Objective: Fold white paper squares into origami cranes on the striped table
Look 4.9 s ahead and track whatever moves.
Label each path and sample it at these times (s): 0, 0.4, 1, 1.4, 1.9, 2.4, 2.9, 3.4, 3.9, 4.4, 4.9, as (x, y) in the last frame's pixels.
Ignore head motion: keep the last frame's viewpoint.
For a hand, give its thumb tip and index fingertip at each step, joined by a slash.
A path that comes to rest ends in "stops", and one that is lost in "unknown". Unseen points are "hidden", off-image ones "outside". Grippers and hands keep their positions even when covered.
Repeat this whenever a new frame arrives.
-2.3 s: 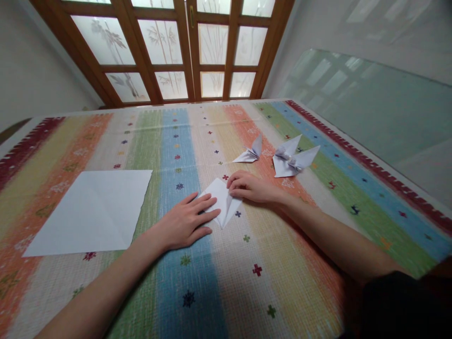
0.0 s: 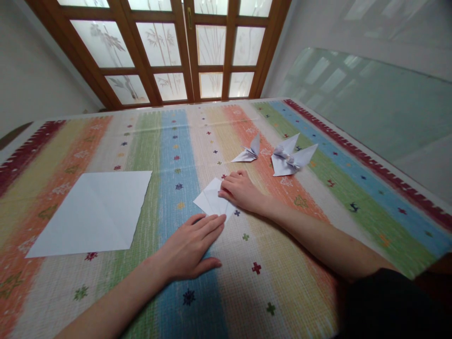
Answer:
left hand: (223, 267)/(227, 228) (226, 267)/(229, 231) (227, 268)/(231, 228) (223, 284)/(227, 237) (218, 275)/(224, 240) (221, 221)/(215, 195) (221, 221)/(220, 197) (221, 222)/(220, 198) (221, 222)/(217, 195) (214, 211)/(196, 178) (195, 206)/(205, 205)
right hand: (218, 193)/(223, 193) (218, 189)/(223, 186) (227, 214)/(217, 205) (224, 218)/(220, 189) (217, 203)/(210, 186) (223, 208)/(222, 189) (229, 220)/(221, 201) (230, 221)/(220, 206) (226, 191)/(223, 174) (220, 202)/(220, 186) (224, 214)/(213, 215)

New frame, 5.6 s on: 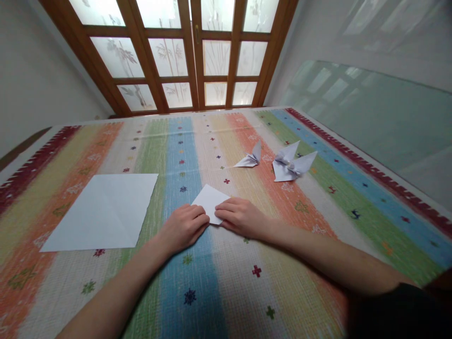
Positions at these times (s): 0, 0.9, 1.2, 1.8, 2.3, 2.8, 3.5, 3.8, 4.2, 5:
partly folded white origami paper: (210, 203) (207, 200) (208, 200) (209, 198) (208, 198) (209, 199) (210, 200) (208, 199) (213, 210) (213, 217)
left hand: (209, 222)/(205, 224) (199, 211)/(195, 214) (199, 213)/(196, 214) (197, 204)/(192, 213) (201, 213)/(196, 216) (203, 205)/(195, 216) (204, 213)/(199, 213) (196, 200)/(193, 203) (204, 206)/(202, 197) (206, 210)/(206, 200)
right hand: (218, 221)/(217, 218) (219, 214)/(223, 215) (223, 216)/(226, 214) (236, 209)/(227, 209) (223, 212)/(226, 216) (221, 210)/(228, 214) (233, 208)/(228, 206) (225, 216)/(222, 191) (222, 206)/(221, 206) (222, 211)/(218, 201)

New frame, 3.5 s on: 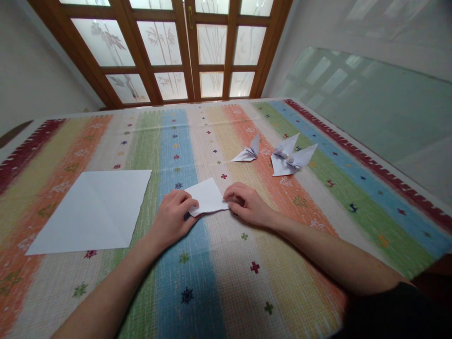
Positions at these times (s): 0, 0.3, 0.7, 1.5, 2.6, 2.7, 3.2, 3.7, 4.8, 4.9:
partly folded white origami paper: (207, 197) (204, 196) (209, 207) (210, 214) (211, 216) (211, 217) (209, 226) (213, 232) (214, 237) (211, 233)
left hand: (201, 210)/(196, 210) (191, 198)/(189, 200) (200, 204)/(198, 194) (203, 207)/(202, 196) (200, 207)/(204, 206) (199, 205)/(202, 206) (199, 203)/(198, 207) (209, 212)/(203, 196) (206, 207)/(202, 216) (201, 203)/(198, 211)
right hand: (231, 204)/(225, 202) (221, 214)/(218, 188) (219, 203)/(218, 203) (219, 208)/(215, 198) (225, 208)/(226, 210) (223, 207)/(224, 209) (220, 214)/(219, 218) (219, 214)/(221, 220) (219, 213)/(222, 208) (217, 213)/(219, 204)

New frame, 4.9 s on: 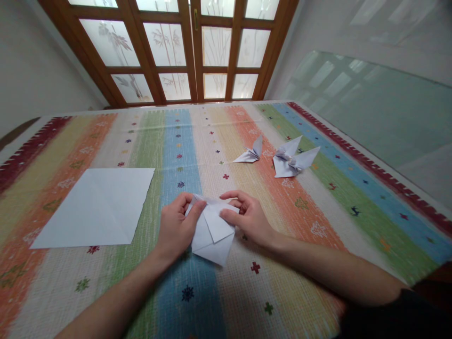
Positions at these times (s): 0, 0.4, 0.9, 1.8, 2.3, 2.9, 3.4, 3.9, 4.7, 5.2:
partly folded white origami paper: (213, 232) (209, 222) (211, 221) (210, 214) (209, 217) (207, 215) (208, 215) (204, 215) (207, 215) (207, 215)
left hand: (204, 202)/(201, 210) (197, 197)/(195, 203) (197, 196)/(195, 204) (198, 199)/(190, 201) (196, 206)/(197, 211) (204, 224)/(198, 200) (204, 231)/(198, 200) (199, 226)/(197, 200) (200, 231)/(196, 200) (201, 232)/(195, 202)
right hand: (219, 213)/(221, 204) (218, 209)/(222, 209) (216, 208)/(225, 213) (226, 216)/(217, 190) (216, 213)/(207, 203) (217, 234)/(213, 209) (221, 239)/(216, 204) (211, 227)/(206, 201) (224, 227)/(222, 198) (228, 231)/(223, 205)

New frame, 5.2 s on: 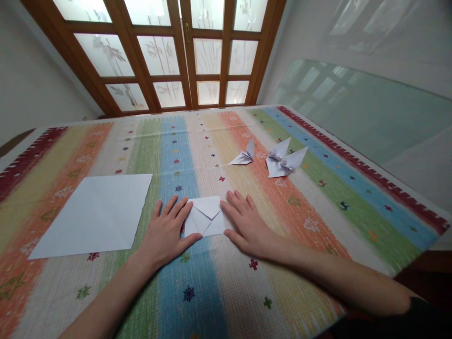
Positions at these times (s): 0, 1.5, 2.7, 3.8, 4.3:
partly folded white origami paper: (206, 217) (206, 203) stops
left hand: (200, 233)/(193, 204) (194, 221)/(200, 209) (212, 221)/(203, 224) (206, 218)/(204, 193) (205, 219)/(203, 194)
right hand: (226, 231)/(220, 206) (220, 200)/(217, 204) (229, 206)/(223, 203) (214, 197)/(209, 189) (211, 194)/(207, 190)

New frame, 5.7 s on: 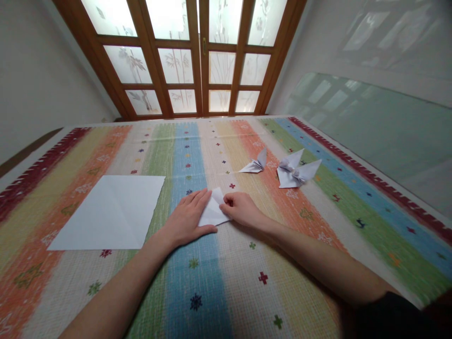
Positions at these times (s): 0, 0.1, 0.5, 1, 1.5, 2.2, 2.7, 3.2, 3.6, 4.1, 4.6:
partly folded white origami paper: (215, 208) (215, 208) (214, 205) (214, 204) (208, 204) (207, 202) (209, 200) (216, 203) (220, 203) (221, 201) (218, 198)
left hand: (216, 230)/(213, 194) (217, 234)/(212, 191) (214, 231)/(209, 188) (213, 226)/(207, 186) (214, 231)/(207, 186) (210, 221)/(206, 187) (210, 225)/(214, 216) (210, 215)/(207, 217) (217, 211)/(210, 212) (219, 208)/(214, 210) (214, 201)/(219, 180)
right hand: (223, 205)/(229, 212) (223, 203)/(229, 210) (223, 197)/(224, 207) (225, 243)/(210, 216) (206, 249)/(198, 215) (206, 245)/(200, 213) (208, 237)/(201, 218) (228, 229)/(220, 219) (232, 226)/(225, 221) (233, 226)/(230, 223) (219, 227)/(224, 221)

